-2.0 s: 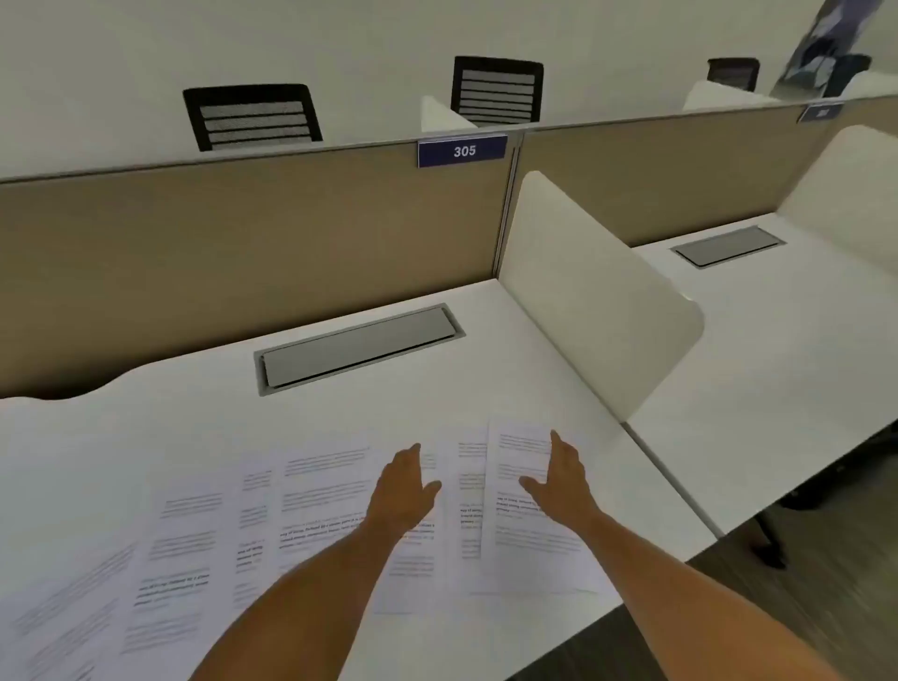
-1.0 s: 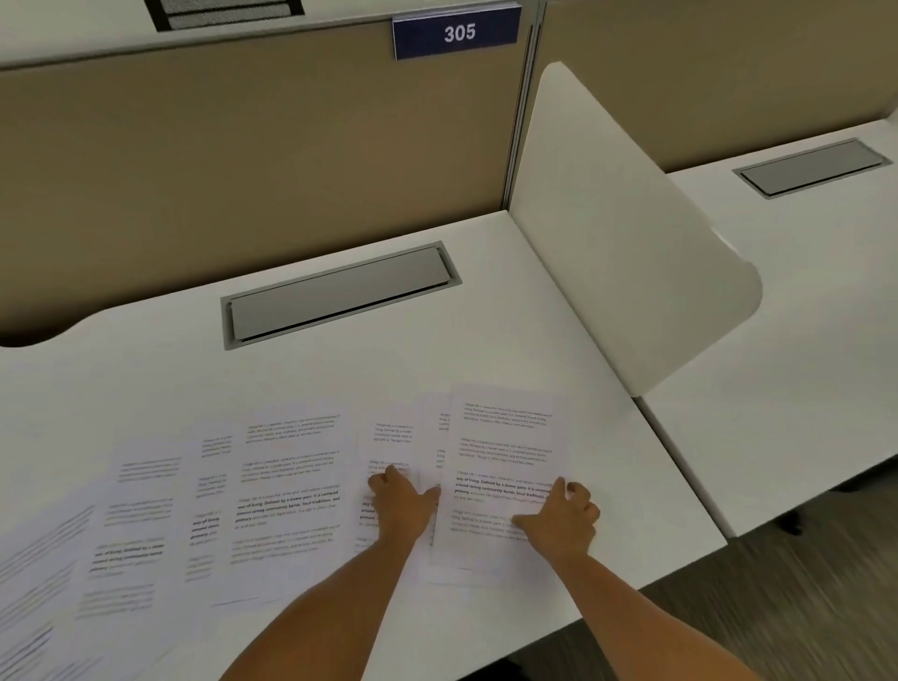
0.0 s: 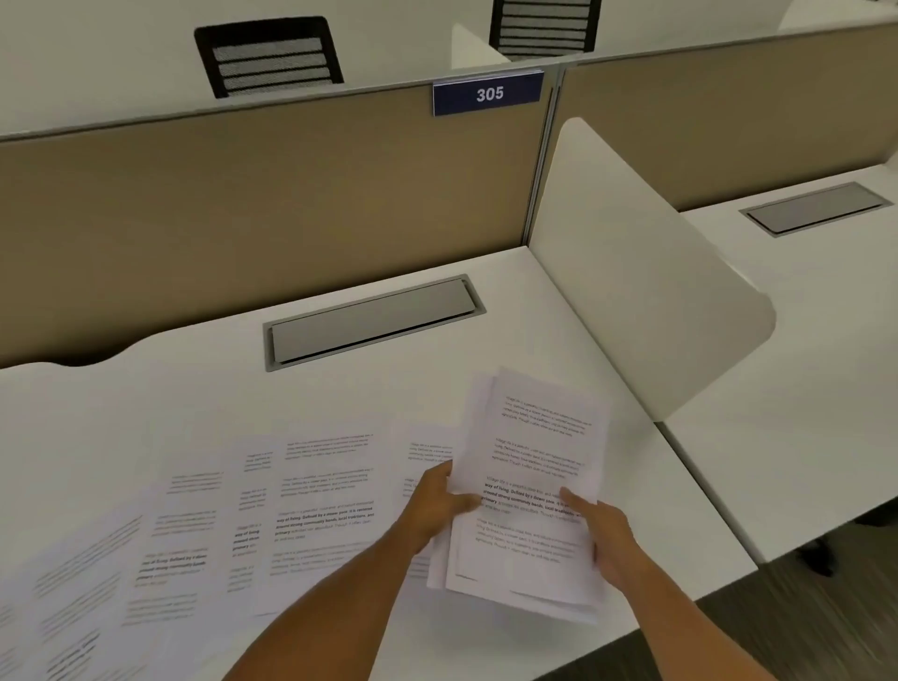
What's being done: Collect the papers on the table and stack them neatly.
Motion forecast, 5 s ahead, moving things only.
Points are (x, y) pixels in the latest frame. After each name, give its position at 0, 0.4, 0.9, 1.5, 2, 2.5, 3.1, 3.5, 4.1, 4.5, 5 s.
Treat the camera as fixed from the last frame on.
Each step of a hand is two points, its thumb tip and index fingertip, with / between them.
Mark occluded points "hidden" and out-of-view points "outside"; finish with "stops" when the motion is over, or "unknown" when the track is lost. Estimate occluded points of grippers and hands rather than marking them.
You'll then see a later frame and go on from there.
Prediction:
stack of printed white papers: (530, 491) (459, 512) (451, 514) (447, 512) (354, 503) (308, 504) (320, 506) (315, 503) (253, 526) (270, 530) (272, 520)
left hand: (484, 503)/(477, 471) (416, 511)/(405, 481) (429, 527)/(401, 493) (407, 522)/(394, 493) (320, 519)/(292, 489) (271, 515)/(258, 511) (288, 524)/(270, 514) (292, 512)/(286, 499) (226, 534)/(211, 523) (238, 542)/(220, 533) (239, 538)/(227, 528)
right hand: (556, 498)/(559, 503) (493, 526)/(493, 511) (477, 519)/(491, 511) (472, 530)/(475, 514) (394, 507)/(389, 488) (358, 506)/(350, 498) (356, 512)/(381, 488) (350, 498)/(359, 486) (298, 513)/(298, 501) (310, 521)/(321, 510) (299, 518)/(342, 488)

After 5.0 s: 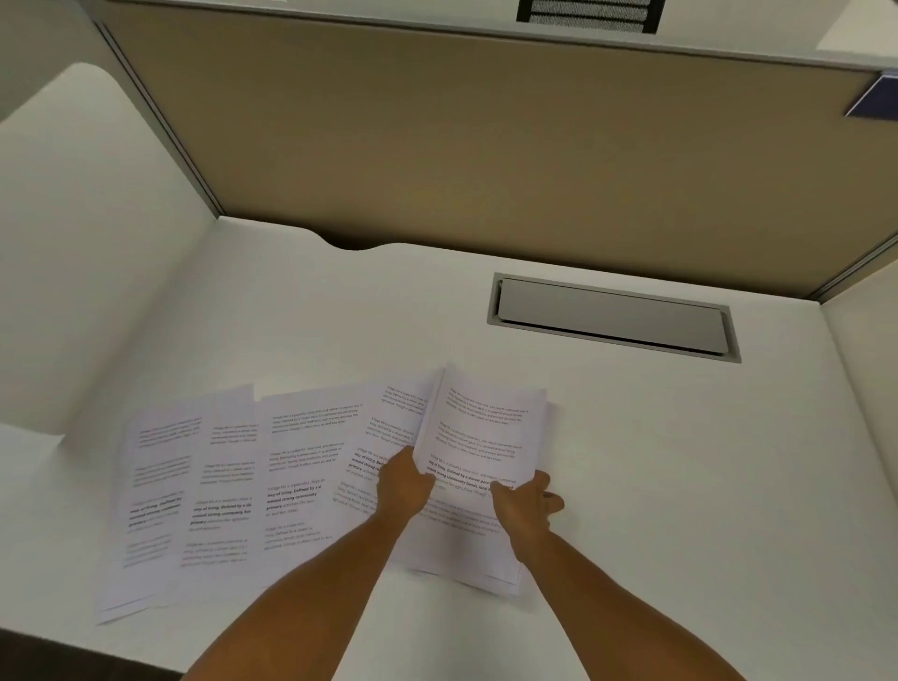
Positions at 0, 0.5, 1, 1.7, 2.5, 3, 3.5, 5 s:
stack of printed white papers: (474, 480) (474, 487) (420, 466) (404, 481) (412, 480) (358, 487) (319, 493) (263, 479)
left hand: (435, 477)/(424, 459) (437, 497)/(430, 469) (369, 459)/(375, 437) (355, 469)/(345, 447) (366, 476)/(366, 458) (310, 502)/(297, 492) (280, 501)/(269, 499) (216, 483)/(212, 469)
right hand: (491, 488)/(533, 479) (512, 508)/(508, 508) (439, 494)/(441, 474) (432, 506)/(446, 489) (435, 507)/(454, 485) (395, 494)/(394, 473) (354, 495)/(351, 483) (292, 477)/(304, 455)

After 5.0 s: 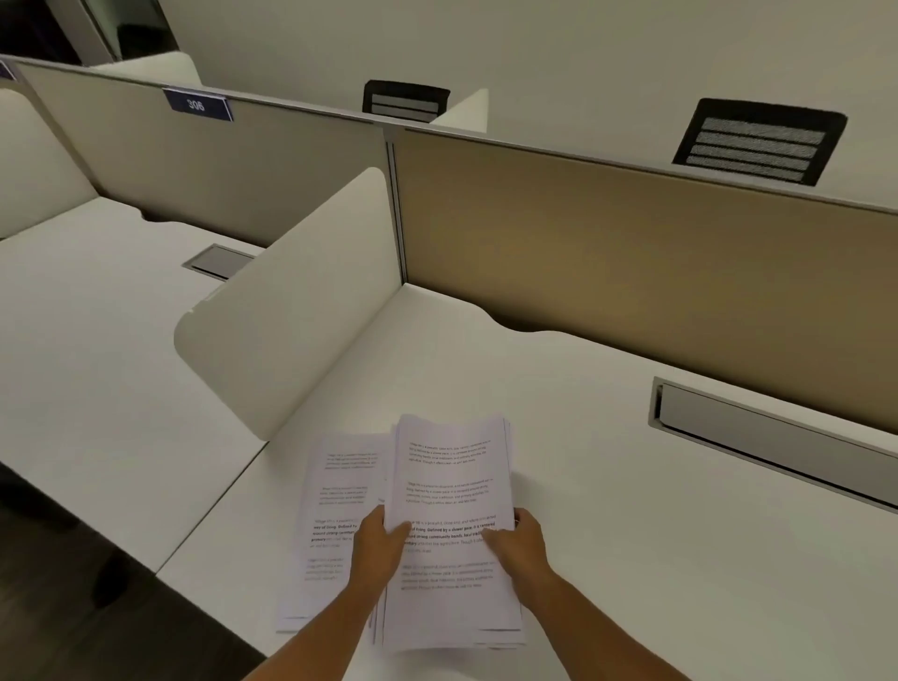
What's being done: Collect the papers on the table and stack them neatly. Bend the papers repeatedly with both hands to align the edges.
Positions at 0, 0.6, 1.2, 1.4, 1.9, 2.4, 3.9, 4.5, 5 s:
stack of printed white papers: (449, 531) (417, 537) (398, 525) (375, 514) (350, 511) (359, 518) (593, 513) (657, 582) (647, 571)
left hand: (409, 523)/(402, 508) (376, 534)/(377, 531) (366, 514)/(352, 497) (340, 508)/(339, 496) (312, 508)/(310, 496) (320, 517)/(310, 516) (552, 509)/(545, 481) (628, 553)/(613, 511) (609, 553)/(606, 535)
right hand: (481, 537)/(487, 517) (453, 536)/(456, 531) (429, 518)/(450, 499) (411, 509)/(425, 491) (386, 503)/(394, 490) (394, 509)/(414, 500) (623, 550)/(632, 520) (690, 589)/(698, 566) (670, 587)/(669, 581)

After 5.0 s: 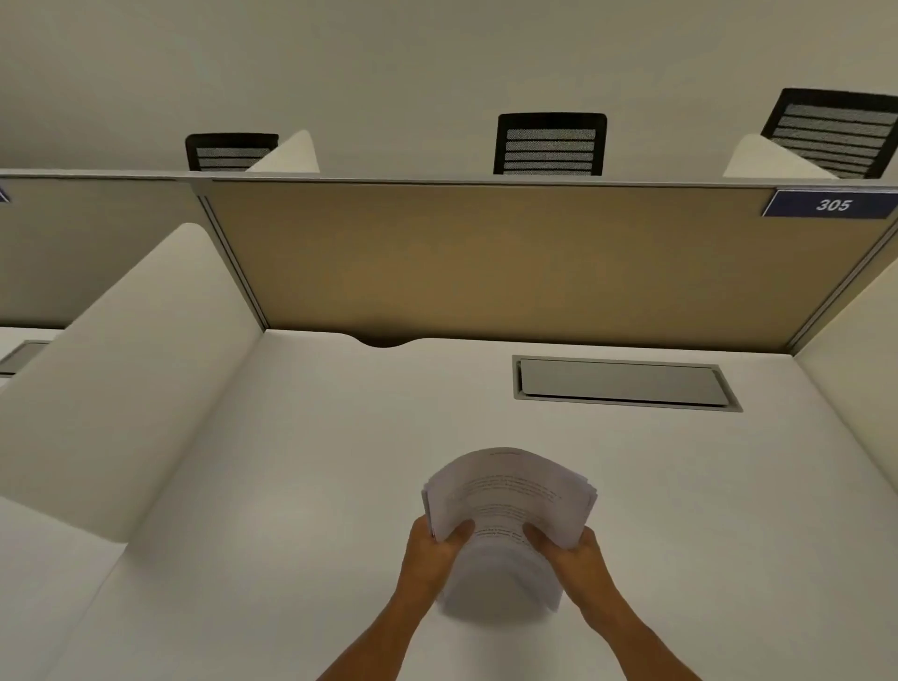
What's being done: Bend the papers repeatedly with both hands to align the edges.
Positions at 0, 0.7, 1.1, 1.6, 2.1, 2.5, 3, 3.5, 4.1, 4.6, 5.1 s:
stack of printed white papers: (505, 522) (509, 527) (514, 536) (513, 529) (488, 529) (509, 520) (504, 519) (498, 511) (494, 503) stops
left hand: (472, 519)/(468, 505) (472, 519)/(465, 495) (473, 530)/(468, 517) (469, 541)/(467, 524) (439, 502)/(419, 481) (460, 475)/(465, 474) (441, 498)/(438, 488) (432, 498)/(429, 489) (437, 516)/(432, 497) (439, 518)/(428, 502) (440, 527)/(431, 510)
right hand: (523, 529)/(525, 524) (539, 510)/(538, 499) (535, 534)/(530, 530) (539, 539)/(538, 531) (539, 531)/(538, 544) (538, 495)/(523, 493) (587, 508)/(576, 486) (567, 507)/(561, 494) (557, 522)/(554, 505) stops

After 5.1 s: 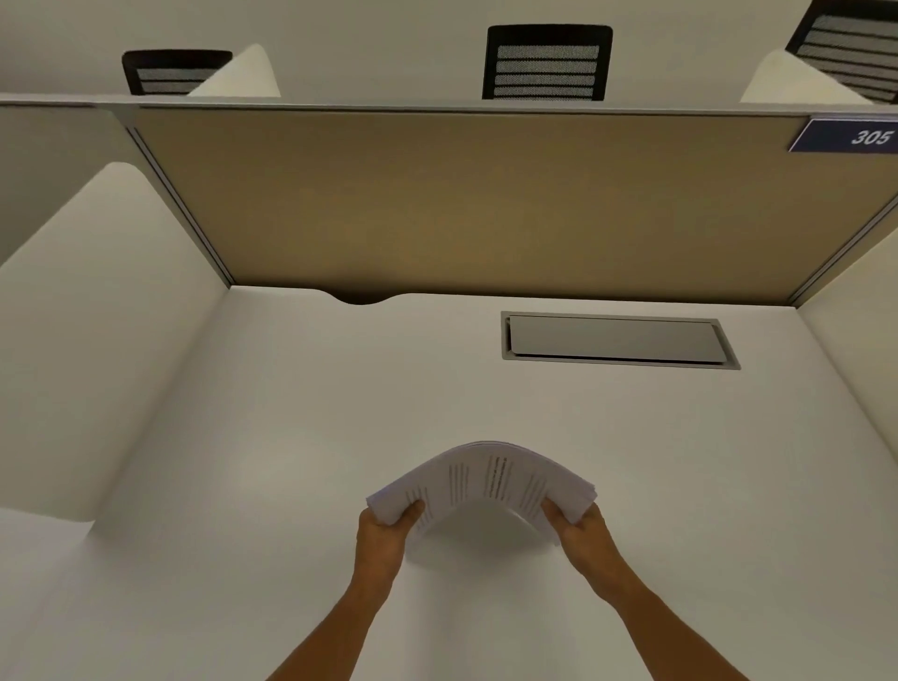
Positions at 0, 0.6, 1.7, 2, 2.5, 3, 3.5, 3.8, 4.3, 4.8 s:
stack of printed white papers: (480, 475) (483, 478) (493, 462) (475, 471) (480, 475) (482, 483) (485, 476) (486, 476) (488, 490) (492, 448)
left hand: (421, 505)/(412, 487) (422, 508)/(418, 486) (456, 435)/(461, 437) (437, 452)/(443, 451) (442, 465)/(446, 450) (444, 479)/(440, 450) (446, 468)/(447, 460) (444, 474)/(446, 466) (447, 492)/(448, 476) (445, 433)/(408, 348)
right hand: (542, 500)/(541, 477) (539, 512)/(539, 488) (532, 434)/(526, 435) (542, 454)/(532, 443) (521, 461)/(515, 447) (521, 473)/(514, 455) (522, 471)/(516, 451) (520, 470)/(516, 450) (522, 487)/(521, 468) (528, 437)/(524, 438)

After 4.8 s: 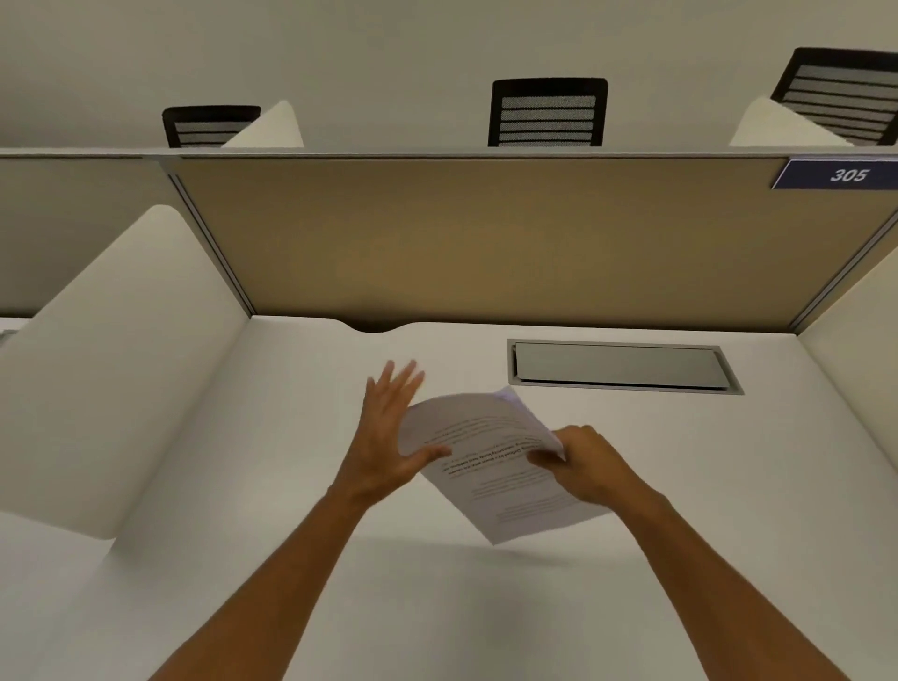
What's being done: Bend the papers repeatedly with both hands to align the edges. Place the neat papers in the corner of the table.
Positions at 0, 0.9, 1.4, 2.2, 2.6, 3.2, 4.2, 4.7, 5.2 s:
stack of printed white papers: (498, 465) (500, 483) (489, 473) (487, 483) (484, 492) (479, 506) (376, 497) (287, 456) (270, 411)
left hand: (452, 447)/(419, 368) (430, 461)/(434, 460) (438, 494)/(429, 479) (430, 512)/(423, 490) (430, 521)/(421, 502) (401, 502)/(375, 478) (324, 475)/(333, 482) (239, 447)/(248, 454) (227, 404)/(224, 383)
right hand: (532, 454)/(528, 456) (573, 490)/(566, 474) (554, 500)/(552, 490) (545, 511)/(551, 503) (538, 513)/(541, 511) (531, 479)/(526, 470) (452, 433)/(456, 430) (339, 469)/(333, 468) (308, 419)/(322, 384)

